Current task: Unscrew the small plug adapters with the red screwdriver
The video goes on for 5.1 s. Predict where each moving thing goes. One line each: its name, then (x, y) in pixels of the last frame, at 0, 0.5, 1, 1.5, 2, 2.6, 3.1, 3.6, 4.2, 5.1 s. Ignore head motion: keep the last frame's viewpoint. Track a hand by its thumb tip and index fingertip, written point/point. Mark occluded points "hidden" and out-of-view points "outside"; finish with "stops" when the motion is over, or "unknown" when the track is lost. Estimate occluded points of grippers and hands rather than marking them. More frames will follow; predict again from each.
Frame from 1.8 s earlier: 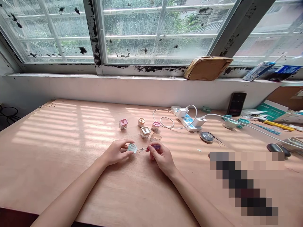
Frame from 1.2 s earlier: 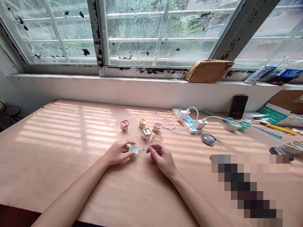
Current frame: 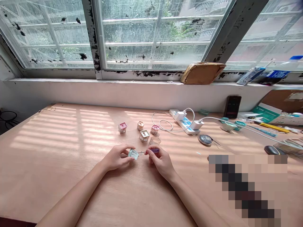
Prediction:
small mint-green plug adapter: (134, 154) (127, 145) (131, 151) (132, 152) (131, 150) (131, 150) stops
red-handled screwdriver: (149, 151) (151, 150) (154, 147) (152, 149) (151, 149) (150, 149) (151, 149) stops
left hand: (132, 158)/(135, 149) (128, 148)/(128, 141) (130, 154)/(133, 146) (133, 157)/(134, 148) (132, 154)/(133, 146) (131, 153)/(132, 149) (130, 153)/(131, 151) stops
right hand: (147, 149)/(148, 151) (151, 146)/(150, 147) (157, 144)/(156, 145) (155, 146)/(153, 147) (154, 146)/(153, 147) (152, 146)/(151, 147) (153, 146)/(151, 147) (154, 145)/(153, 147) stops

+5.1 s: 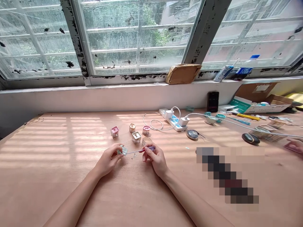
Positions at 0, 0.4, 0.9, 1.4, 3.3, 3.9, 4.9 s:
red-handled screwdriver: (143, 150) (143, 151) (143, 151) (143, 152) (151, 153) (154, 154) (162, 159)
right hand: (144, 147)/(144, 148) (144, 147)/(144, 149) (144, 147)/(145, 149) (144, 146)/(143, 148) (146, 143)/(151, 152) (151, 150)/(152, 155) (207, 162)/(215, 152)

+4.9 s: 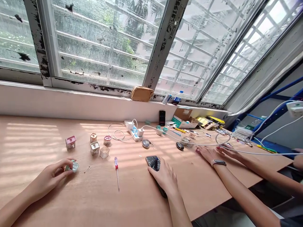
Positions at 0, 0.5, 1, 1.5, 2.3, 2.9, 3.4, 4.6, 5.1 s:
small mint-green plug adapter: (73, 166) (73, 165) (73, 164) (72, 160) (72, 161) (73, 163) (74, 163) stops
red-handled screwdriver: (117, 168) (117, 168) (117, 168) (116, 168) (106, 161) (105, 156) (110, 154) (111, 154) (105, 156)
right hand: (152, 167)/(159, 158) (153, 170)/(160, 161) (138, 163)/(141, 164) (113, 163)/(116, 167) (106, 154)/(108, 159) (105, 155)/(107, 155) (112, 146)/(111, 151) (111, 147)/(111, 153) (105, 150)/(106, 156)

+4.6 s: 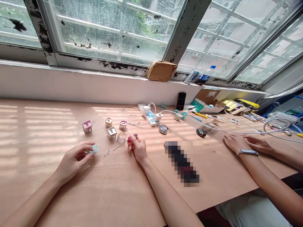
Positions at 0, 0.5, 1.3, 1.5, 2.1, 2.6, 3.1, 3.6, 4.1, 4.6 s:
small mint-green plug adapter: (94, 149) (95, 151) (96, 152) (98, 154) (100, 158) (101, 159) (101, 159) (101, 160) (100, 159) (100, 157)
red-handled screwdriver: (129, 141) (123, 143) (125, 142) (126, 142) (127, 143) (126, 144) (124, 145) (120, 147) (120, 147) (127, 144)
tiny metal strip: hidden hidden (109, 152) (110, 152) (109, 153) (106, 154) (104, 155) (105, 157) (104, 157) (101, 158)
left hand: (92, 154)/(93, 152) (93, 155)/(95, 153) (93, 156)/(95, 156) (95, 158)/(97, 157) (97, 162)/(100, 161) (98, 163)/(101, 162) (98, 163)/(101, 162) (98, 163)/(102, 160) (98, 163)/(105, 160) (96, 161)/(103, 156)
right hand: (130, 134)/(129, 140) (125, 137)/(124, 142) (126, 136)/(126, 142) (127, 135)/(127, 141) (128, 137)/(128, 142) (128, 139)/(127, 143) (126, 140)/(126, 144) (122, 143)/(122, 145) (122, 143)/(121, 146) (130, 137)/(129, 142)

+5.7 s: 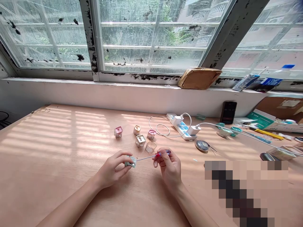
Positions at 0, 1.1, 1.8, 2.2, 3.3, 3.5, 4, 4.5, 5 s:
red-handled screwdriver: (158, 156) (157, 156) (156, 158) (154, 157) (153, 156) (154, 155) (153, 156) (151, 158) (151, 157)
right hand: (161, 150)/(158, 153) (162, 150)/(158, 153) (159, 152)/(155, 156) (157, 151)/(154, 155) (157, 150)/(153, 154) (157, 151)/(153, 155) (157, 151)/(154, 154) (154, 151)/(152, 155) (154, 152)/(152, 154)

